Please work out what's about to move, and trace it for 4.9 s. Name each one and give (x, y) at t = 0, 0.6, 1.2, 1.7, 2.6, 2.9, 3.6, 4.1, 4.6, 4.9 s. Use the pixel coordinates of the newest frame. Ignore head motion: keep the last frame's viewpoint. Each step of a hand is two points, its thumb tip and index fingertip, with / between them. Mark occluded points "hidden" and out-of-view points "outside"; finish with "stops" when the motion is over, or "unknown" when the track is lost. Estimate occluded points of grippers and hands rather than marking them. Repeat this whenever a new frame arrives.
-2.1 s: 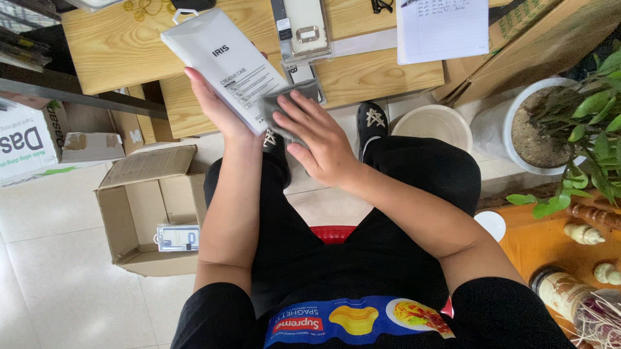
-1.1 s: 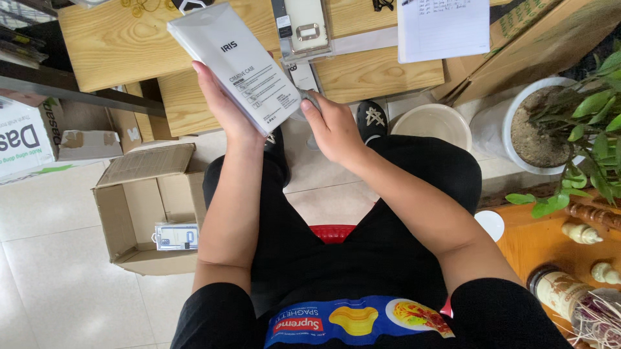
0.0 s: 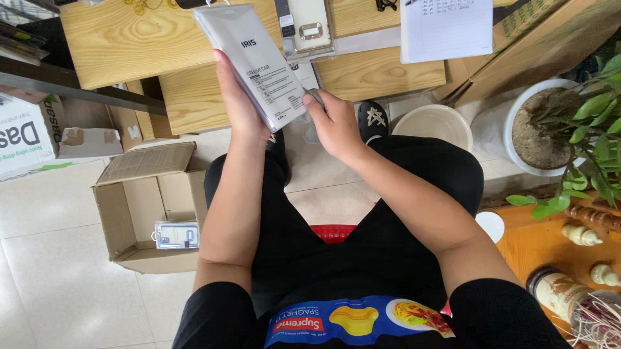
IRIS phone case package: (252, 63) (253, 62) (255, 62) (256, 62) (257, 62) (259, 62) (256, 62) (258, 62) (260, 63) (272, 65)
grey cleaning cloth: (313, 103) (309, 105) (306, 105) (304, 106) (300, 107) stops
left hand: (216, 59)/(265, 47) (219, 56)/(267, 47) (223, 54)/(270, 48) (225, 54)/(272, 47) (229, 54)/(267, 48) (236, 54)/(267, 46) (232, 54)/(264, 49) (233, 54)/(265, 46) (238, 55)/(267, 46) (259, 58)/(277, 48)
right hand: (308, 101)/(315, 119) (302, 106)/(310, 122) (300, 107)/(308, 124) (299, 108)/(306, 124) (296, 109)/(298, 121) (294, 110)/(296, 123) (294, 110)/(295, 121) (293, 109)/(294, 122) (293, 111)/(292, 123) (292, 113)/(302, 130)

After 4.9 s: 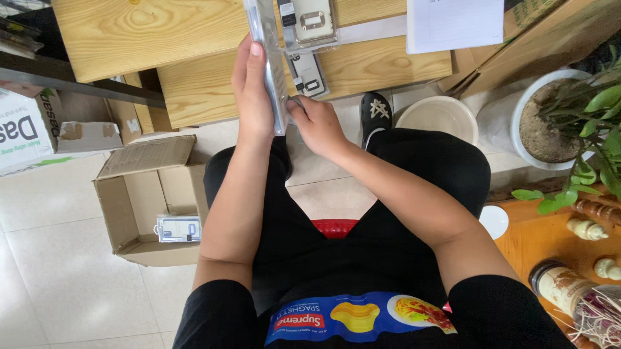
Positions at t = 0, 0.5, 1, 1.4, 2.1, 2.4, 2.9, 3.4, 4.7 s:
IRIS phone case package: (271, 56) (273, 57) (274, 59) (275, 60) (266, 58) (268, 58) (309, 85) (308, 83) (319, 88)
grey cleaning cloth: (296, 103) (294, 103) (292, 103) (292, 103) (295, 100) (313, 81) (315, 57) (308, 74) (323, 69)
left hand: (257, 49)/(275, 38) (261, 52)/(269, 32) (266, 54)/(269, 33) (269, 56)/(267, 32) (250, 50)/(268, 43) (231, 49)/(276, 32) (293, 79)/(323, 55) (280, 76)/(317, 61) (302, 81)/(323, 50)
right hand: (292, 106)/(302, 123) (289, 107)/(297, 122) (288, 108)/(297, 123) (287, 108)/(294, 122) (292, 99)/(301, 116) (329, 63)/(328, 88) (302, 113)/(306, 54) (301, 134)/(284, 95) (307, 144)/(304, 74)

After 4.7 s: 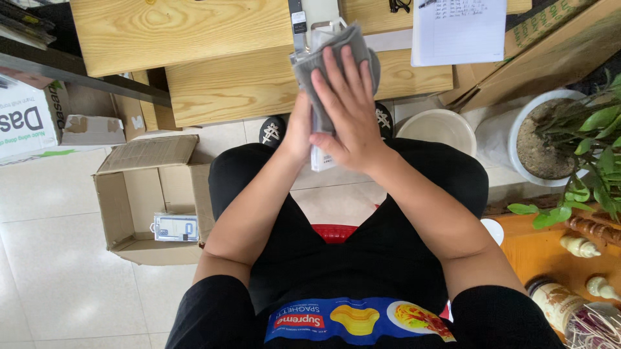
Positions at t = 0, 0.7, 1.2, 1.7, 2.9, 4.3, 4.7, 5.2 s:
IRIS phone case package: (328, 92) (277, 73) (322, 88) (341, 104) (338, 107) (329, 99) stops
grey cleaning cloth: (335, 73) (294, 126) (317, 91) (346, 62) (352, 71) (342, 75) stops
left hand: (312, 83)/(334, 56) (234, 56)/(291, 49) (297, 84)/(326, 67) (325, 99)/(353, 80) (333, 98)/(347, 76) (324, 86)/(333, 67) stops
right hand: (315, 145)/(316, 76) (291, 176)/(273, 154) (317, 137)/(300, 100) (343, 103)/(339, 58) (351, 80)/(357, 43) (337, 72)/(338, 46) stops

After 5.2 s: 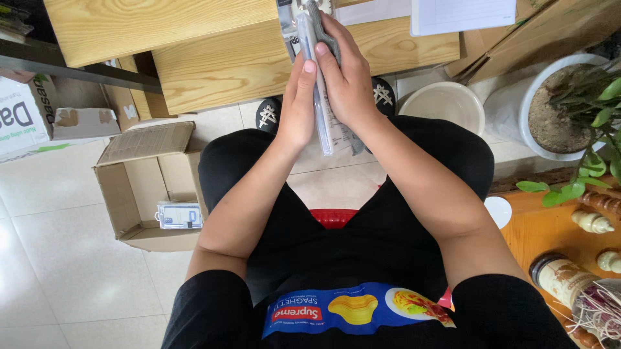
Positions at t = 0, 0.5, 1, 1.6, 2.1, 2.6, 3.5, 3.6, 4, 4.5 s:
left hand: (310, 65)/(319, 42) (310, 66)/(315, 43) (308, 65)/(311, 47) (306, 63)/(318, 43) (305, 61)/(311, 40) (304, 60)/(311, 39) (301, 59)/(310, 40) (300, 57)/(311, 41) (300, 57)/(311, 39) (297, 58)/(308, 31)
right hand: (322, 49)/(323, 20) (322, 49)/(323, 20) (320, 51)/(321, 21) (317, 49)/(317, 21) (316, 48)/(314, 22) (314, 48)/(314, 22) (312, 46)/(311, 24) (312, 45)/(310, 22) (310, 44)/(309, 23) (312, 53)/(314, 19)

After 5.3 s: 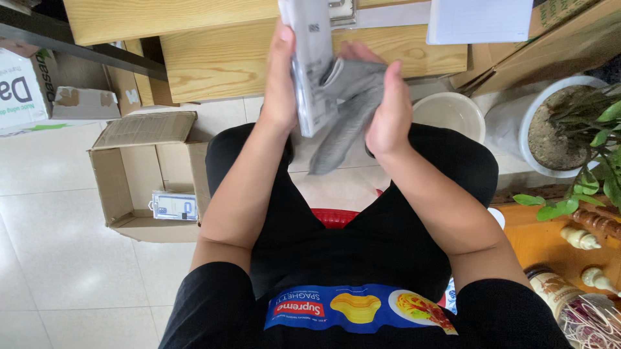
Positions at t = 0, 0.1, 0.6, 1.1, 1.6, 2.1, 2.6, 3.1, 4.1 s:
IRIS phone case package: (310, 56) (333, 64) (340, 75) (332, 71) (244, 29) (283, 51) (300, 33) (290, 36) (363, 88)
grey cleaning cloth: (349, 107) (372, 76) (407, 41) (345, 73) (313, 126) (321, 95) (356, 88) (299, 102) (398, 38)
left hand: (288, 33)/(312, 11) (319, 51)/(332, 19) (335, 60)/(346, 33) (313, 53)/(342, 46) (197, 23)/(245, 3) (234, 48)/(273, 25) (259, 32)/(275, 26) (266, 32)/(315, 22) (340, 91)/(357, 56)
right hand: (399, 69)/(354, 50) (417, 69)/(377, 31) (462, 27)/(444, 24) (323, 115)/(320, 66) (324, 124)/(303, 98) (311, 133)/(305, 91) (377, 66)/(354, 62) (300, 170)/(276, 137) (431, 4)/(407, 29)

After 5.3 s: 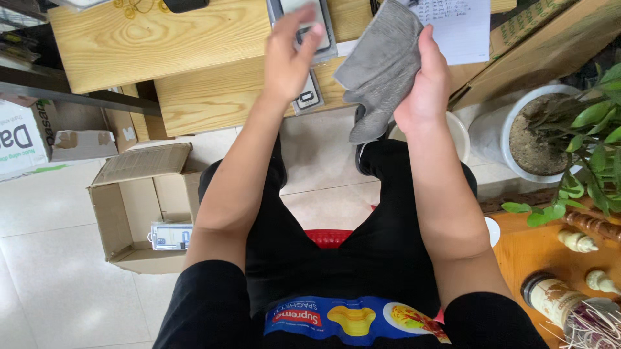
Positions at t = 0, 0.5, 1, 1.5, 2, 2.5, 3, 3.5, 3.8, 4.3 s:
grey cleaning cloth: (383, 66) (335, 80) (315, 82) (340, 78) (340, 70) (347, 76) (338, 79) (309, 72) (327, 68) (331, 68)
left hand: (319, 31)/(315, 14) (331, 72)/(320, 78) (294, 47)/(294, 52) (300, 33)/(324, 26) (304, 70)/(301, 48) (308, 59)/(316, 50) (286, 72)/(302, 68) (299, 55)/(303, 35) (287, 43)/(300, 34) (298, 40)/(292, 48)
right hand: (431, 33)/(402, 27) (348, 73)/(354, 75) (355, 100)/(324, 80) (351, 76)/(343, 54) (367, 71)/(358, 65) (377, 64)/(371, 47) (385, 60)/(376, 56) (350, 71)/(339, 37) (314, 104)/(324, 40) (343, 81)/(349, 45)

